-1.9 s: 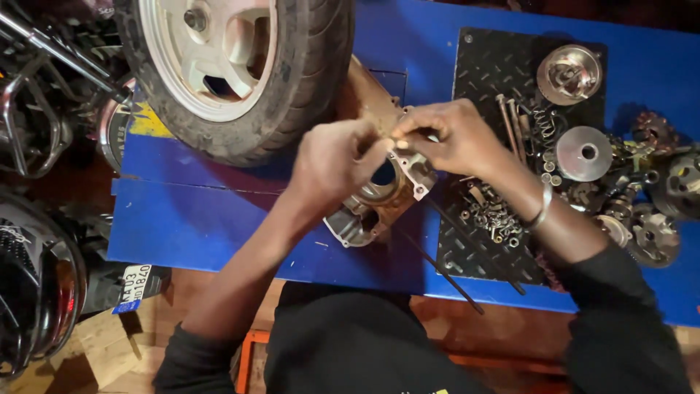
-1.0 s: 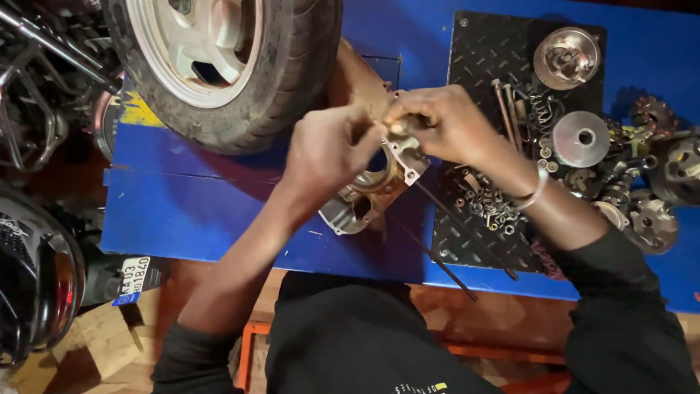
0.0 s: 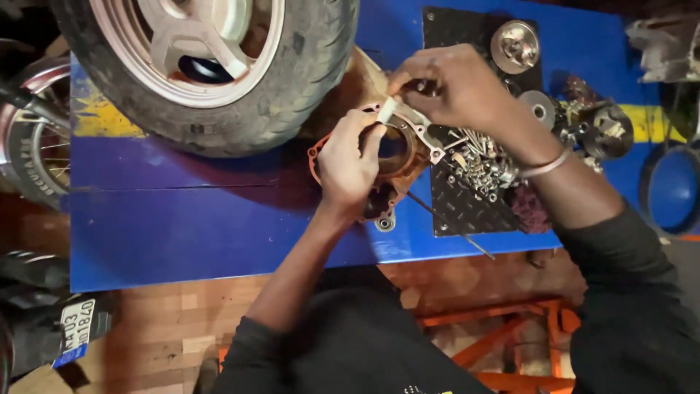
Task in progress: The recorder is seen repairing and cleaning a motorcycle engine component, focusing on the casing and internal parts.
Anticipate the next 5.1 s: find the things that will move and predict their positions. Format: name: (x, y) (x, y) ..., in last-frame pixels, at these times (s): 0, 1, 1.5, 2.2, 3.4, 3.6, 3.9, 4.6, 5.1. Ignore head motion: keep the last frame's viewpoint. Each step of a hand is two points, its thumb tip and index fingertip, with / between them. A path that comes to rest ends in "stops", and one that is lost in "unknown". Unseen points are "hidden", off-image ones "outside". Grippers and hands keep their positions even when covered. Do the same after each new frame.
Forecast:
small flat metal scraper blade: (386, 111) (406, 134) (408, 133) (415, 143) (423, 151) (428, 153) (428, 149) (430, 162) (398, 204)
left hand: (381, 127)/(378, 117) (393, 143)/(389, 135) (396, 144)/(390, 139) (398, 144)/(393, 142) (408, 152)/(401, 148) (413, 155)/(407, 151) (414, 154)/(405, 151) (412, 155)/(403, 152) (395, 207)/(387, 199)
right hand: (406, 92)/(394, 89) (430, 124)/(420, 118) (433, 123)/(425, 118) (438, 136)/(433, 133) (445, 152)/(440, 142) (450, 154)/(446, 145) (450, 153)/(447, 145) (452, 164)/(446, 157) (404, 210)/(406, 199)

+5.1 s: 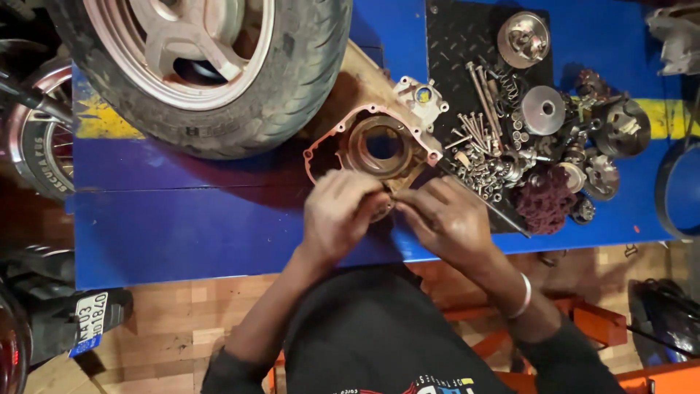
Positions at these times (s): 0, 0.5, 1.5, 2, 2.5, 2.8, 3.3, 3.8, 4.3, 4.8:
small flat metal scraper blade: (392, 198) (425, 173) (374, 99) (387, 122) (359, 99) (359, 97) (354, 93) (359, 95) (364, 104) (368, 112)
left hand: (389, 202)/(380, 193) (387, 203)/(375, 195) (276, 142)/(272, 132) (286, 143)/(285, 134) (340, 105)/(330, 69) (336, 103)/(334, 72) (337, 100)/(335, 76) (341, 103)/(335, 78) (346, 94)/(339, 81) (335, 114)/(338, 91)
right hand: (398, 205)/(400, 193) (427, 187)/(437, 174) (375, 112)/(380, 98) (379, 123)/(391, 124) (349, 96)/(361, 100) (357, 101)/(369, 108) (352, 97)/(360, 103) (360, 100)/(365, 96) (398, 115)/(409, 110) (363, 134)/(375, 114)

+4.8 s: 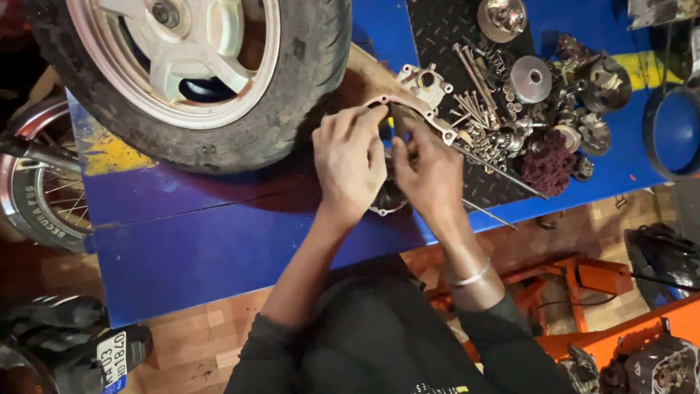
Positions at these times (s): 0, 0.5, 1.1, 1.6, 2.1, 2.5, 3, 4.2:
small flat metal scraper blade: (398, 119) (399, 127) (399, 115) (404, 116) (398, 121) (392, 114) (396, 117) (413, 127)
left hand: (376, 127)/(378, 105) (375, 154)/(390, 118) (374, 157)/(391, 115) (384, 162)/(392, 115) (380, 158)/(388, 114) (378, 162)/(386, 110) (381, 162)/(388, 112) (366, 156)/(356, 151)
right hand: (396, 141)/(405, 120) (388, 147)/(398, 124) (406, 130)/(403, 109) (411, 133)/(409, 115) (390, 139)/(397, 128) (399, 128)/(402, 113) (397, 135)/(400, 122) (427, 142)/(416, 127)

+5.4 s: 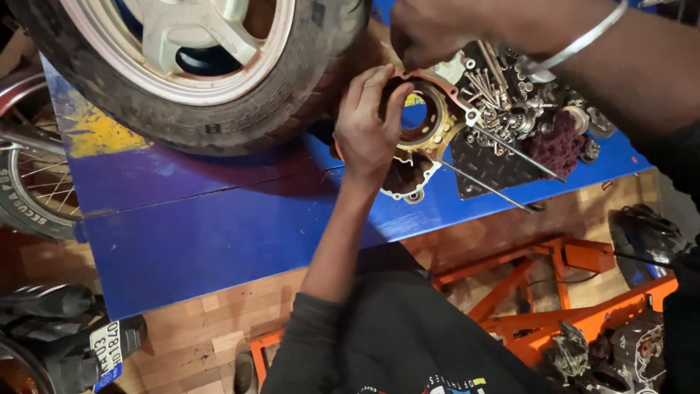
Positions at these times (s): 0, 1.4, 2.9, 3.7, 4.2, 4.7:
left hand: (408, 84)/(390, 64) (424, 79)/(414, 62) (438, 90)/(436, 85) (373, 108)/(358, 103) (328, 81)/(317, 70) (328, 80)/(316, 71)
right hand: (410, 46)/(438, 26) (433, 67)/(429, 51) (499, 61)/(499, 48) (423, 60)/(431, 54) (434, 55)/(433, 45) (408, 50)/(419, 47)

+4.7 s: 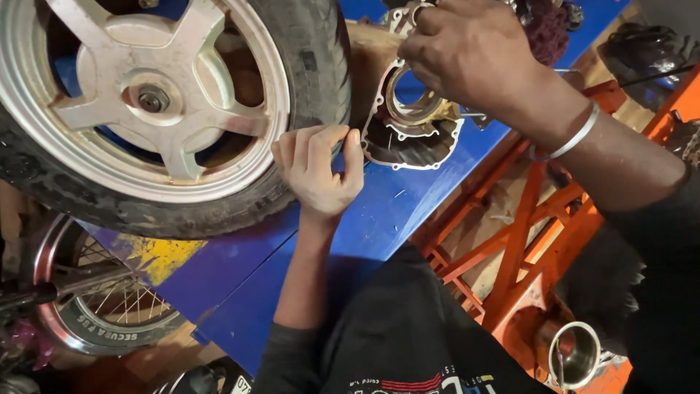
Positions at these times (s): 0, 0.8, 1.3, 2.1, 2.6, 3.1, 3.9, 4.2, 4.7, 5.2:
small flat metal scraper blade: hidden hidden hidden (445, 68) (457, 78) (480, 59) hidden hidden hidden hidden
left hand: (354, 129)/(344, 129) (356, 131)/(346, 132) (356, 132)/(347, 133) (360, 136)/(351, 138) (363, 137)/(354, 139) (364, 136)/(355, 139) (366, 133)/(358, 134) (365, 132)/(357, 135) stops
right hand: (405, 59)/(414, 50) (423, 51)/(417, 39) (412, 71)/(408, 61) (437, 74)/(444, 69) (462, 84)/(476, 86) (467, 64)/(482, 60) (416, 46)/(408, 37) (414, 54)/(410, 44) (417, 47)/(412, 38) (411, 53)/(410, 48)

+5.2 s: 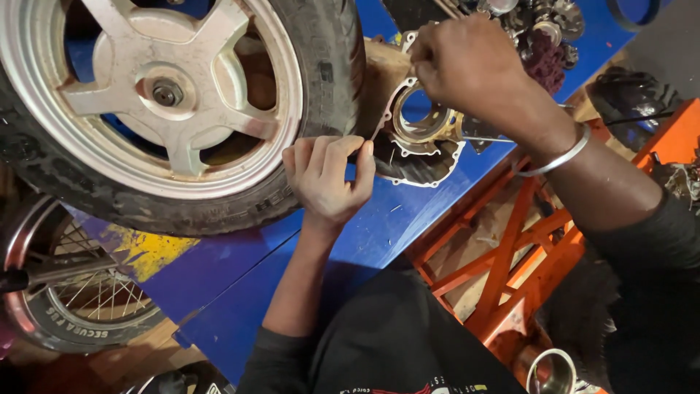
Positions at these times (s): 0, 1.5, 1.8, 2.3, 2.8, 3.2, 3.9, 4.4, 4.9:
small flat metal scraper blade: hidden hidden hidden hidden hidden hidden (392, 62) (410, 69) (428, 60)
left hand: (366, 142)/(357, 144) (364, 141)/(354, 141) (363, 139)/(354, 139) (357, 142)/(348, 144) (348, 142)/(340, 146) (349, 146)/(341, 152) (357, 149)/(351, 154) (359, 150)/(356, 152) (366, 145)/(361, 146)
right hand: (417, 68)/(416, 63) (385, 55)/(381, 48) (384, 64)/(381, 55) (390, 63)/(387, 54) (385, 67)/(375, 41) (388, 73)/(386, 54) (406, 67)/(391, 47) (432, 68)/(421, 57) (444, 62)/(437, 51)

